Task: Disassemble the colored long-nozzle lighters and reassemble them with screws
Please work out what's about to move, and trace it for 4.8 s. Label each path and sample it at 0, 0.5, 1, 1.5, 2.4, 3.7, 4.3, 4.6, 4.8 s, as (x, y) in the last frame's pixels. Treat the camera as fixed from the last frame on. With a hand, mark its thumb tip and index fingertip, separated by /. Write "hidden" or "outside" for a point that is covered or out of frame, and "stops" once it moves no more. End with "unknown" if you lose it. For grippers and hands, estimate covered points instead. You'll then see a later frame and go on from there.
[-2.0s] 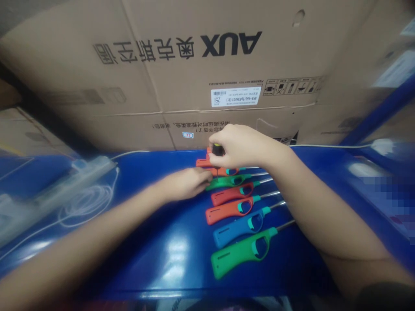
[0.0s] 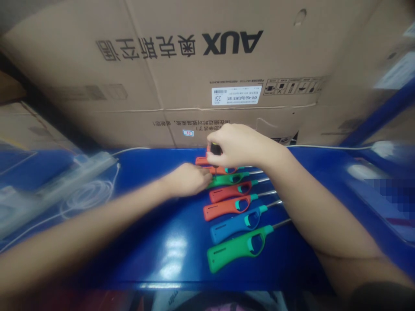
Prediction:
black and yellow screwdriver: (215, 149) (211, 149) (220, 162) (217, 174) (228, 139) (215, 146) (215, 154) (211, 155) (215, 153)
green long-nozzle lighter: (227, 180) (224, 181) (224, 181) (223, 183) (223, 155) (211, 155) stops
red long-nozzle lighter: (233, 191) (233, 191) (233, 191) (233, 191) (233, 191) (230, 180) (227, 181) stops
orange long-nozzle lighter: (230, 206) (230, 206) (230, 206) (230, 206) (230, 206) (230, 191) stops
blue long-nozzle lighter: (239, 225) (239, 225) (239, 225) (239, 225) (239, 225) (237, 206) stops
green long-nozzle lighter: (241, 247) (241, 247) (241, 247) (241, 247) (241, 247) (239, 222) stops
left hand: (210, 182)/(203, 184) (188, 176)/(183, 177) (185, 190)/(185, 173) (191, 174)/(192, 175) (204, 195)/(206, 180) (222, 222)/(229, 189) (223, 213)/(230, 188) (223, 209)/(228, 184) (222, 208)/(226, 183)
right hand: (214, 153)/(215, 153) (211, 153)/(212, 151) (224, 172)/(223, 170) (227, 186)/(222, 181) (219, 149)/(221, 142) (205, 145)/(206, 142) (200, 153)/(210, 152) (206, 159)/(207, 159) (211, 155)/(211, 152)

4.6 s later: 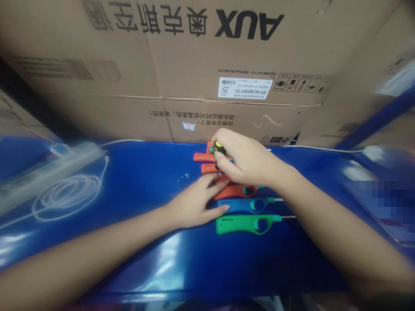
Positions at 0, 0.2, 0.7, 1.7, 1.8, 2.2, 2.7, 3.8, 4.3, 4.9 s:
left hand: (228, 209)/(233, 183) (227, 208)/(231, 182) (224, 201)/(225, 182) (211, 198)/(219, 195) (211, 199)/(221, 195) (214, 205)/(229, 201) (219, 208)/(232, 207) (224, 234)/(221, 238) (224, 231)/(221, 233) (219, 192)/(219, 184)
right hand: (215, 155)/(215, 155) (219, 150)/(219, 148) (219, 149)/(221, 148) (219, 153)/(217, 149) (221, 152)/(217, 150) (217, 155)/(216, 151) (223, 156)/(217, 149) (218, 156)/(217, 153) (219, 157)/(214, 148) (222, 155)/(221, 150)

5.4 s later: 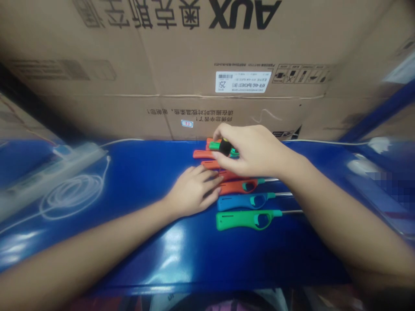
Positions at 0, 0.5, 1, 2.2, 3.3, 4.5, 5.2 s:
black and yellow screwdriver: (225, 149) (225, 147) (223, 148) (223, 147) (239, 139) (239, 142) (240, 142)
left hand: (220, 190)/(225, 180) (220, 190)/(224, 180) (219, 188)/(222, 180) (218, 187)/(223, 180) (221, 174)/(214, 177) stops
right hand: (218, 152)/(218, 144) (218, 151)/(214, 136) (218, 150)/(216, 142) (218, 150)/(214, 140) (237, 141)/(237, 141) (237, 145)/(241, 145) (238, 145)/(242, 145)

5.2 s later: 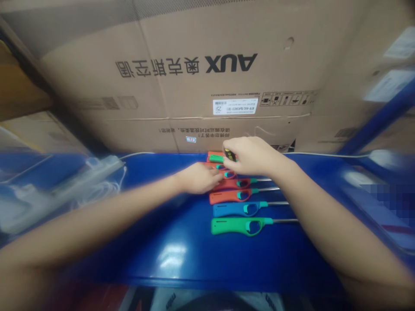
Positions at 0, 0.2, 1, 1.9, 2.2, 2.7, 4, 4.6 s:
black and yellow screwdriver: (230, 155) (230, 155) (230, 156) (230, 156) (231, 157) (231, 157) (216, 167) (215, 166)
red long-nozzle lighter: (231, 183) (231, 183) (231, 183) (231, 183) (232, 183) (232, 183) (222, 186) (222, 186)
left hand: (218, 184)/(213, 184) (217, 186)/(214, 186) (217, 184)/(213, 185) (218, 182)/(210, 184) (219, 183)/(211, 185) (215, 181)/(211, 184) (183, 189)/(178, 181) (187, 188)/(176, 180)
right hand: (228, 158)/(232, 158) (228, 158)/(232, 158) (228, 158)/(231, 158) (228, 159)/(232, 160) (227, 159)/(232, 160) (227, 160)/(232, 160) (211, 170)/(214, 170) (209, 170)/(212, 170)

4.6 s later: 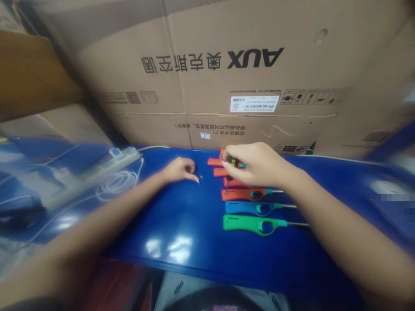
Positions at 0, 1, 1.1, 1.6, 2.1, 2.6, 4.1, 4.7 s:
black and yellow screwdriver: (233, 162) (232, 165) (231, 164) (231, 169) (230, 172) (224, 171) (229, 166) (229, 167)
red long-nozzle lighter: (239, 182) (239, 182) (239, 182) (233, 185) (230, 180) (230, 181) hidden hidden
left hand: (201, 182)/(189, 174) (200, 163)/(205, 161) (211, 174)/(211, 164) (231, 201)/(233, 193) (229, 201)/(230, 192) (225, 200)/(226, 193) (228, 198)/(231, 193) (228, 199)/(230, 194)
right hand: (227, 165)/(230, 166) (221, 167)/(226, 164) (225, 165)/(225, 162) (224, 173)/(220, 165) (222, 173)/(220, 168) (220, 175)/(221, 169) (221, 168)/(225, 165) (224, 169)/(225, 165)

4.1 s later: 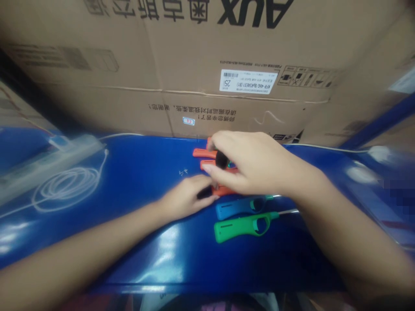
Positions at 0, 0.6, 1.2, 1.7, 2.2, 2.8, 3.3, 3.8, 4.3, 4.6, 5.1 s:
black and yellow screwdriver: (221, 161) (222, 162) (225, 159) (224, 160) (222, 164) (222, 164) (239, 157) (243, 163) (248, 157) (247, 177) (240, 182)
left hand: (218, 197)/(221, 189) (218, 197)/(220, 190) (217, 197)/(219, 192) (217, 197)/(218, 192) (217, 197)/(218, 191) (217, 197)/(217, 193) (218, 196)/(219, 191) (218, 192)/(214, 193) (203, 170)/(199, 172) (187, 175)/(182, 175) (208, 212)/(204, 197)
right hand: (212, 163)/(216, 159) (216, 164)/(216, 159) (215, 161)/(218, 153) (214, 163)/(219, 159) (217, 169)/(221, 166) (218, 170)/(218, 161) (234, 163)/(238, 163) (239, 167)/(250, 170) (243, 164)/(252, 165) (243, 188)/(258, 189) (237, 191)/(252, 192)

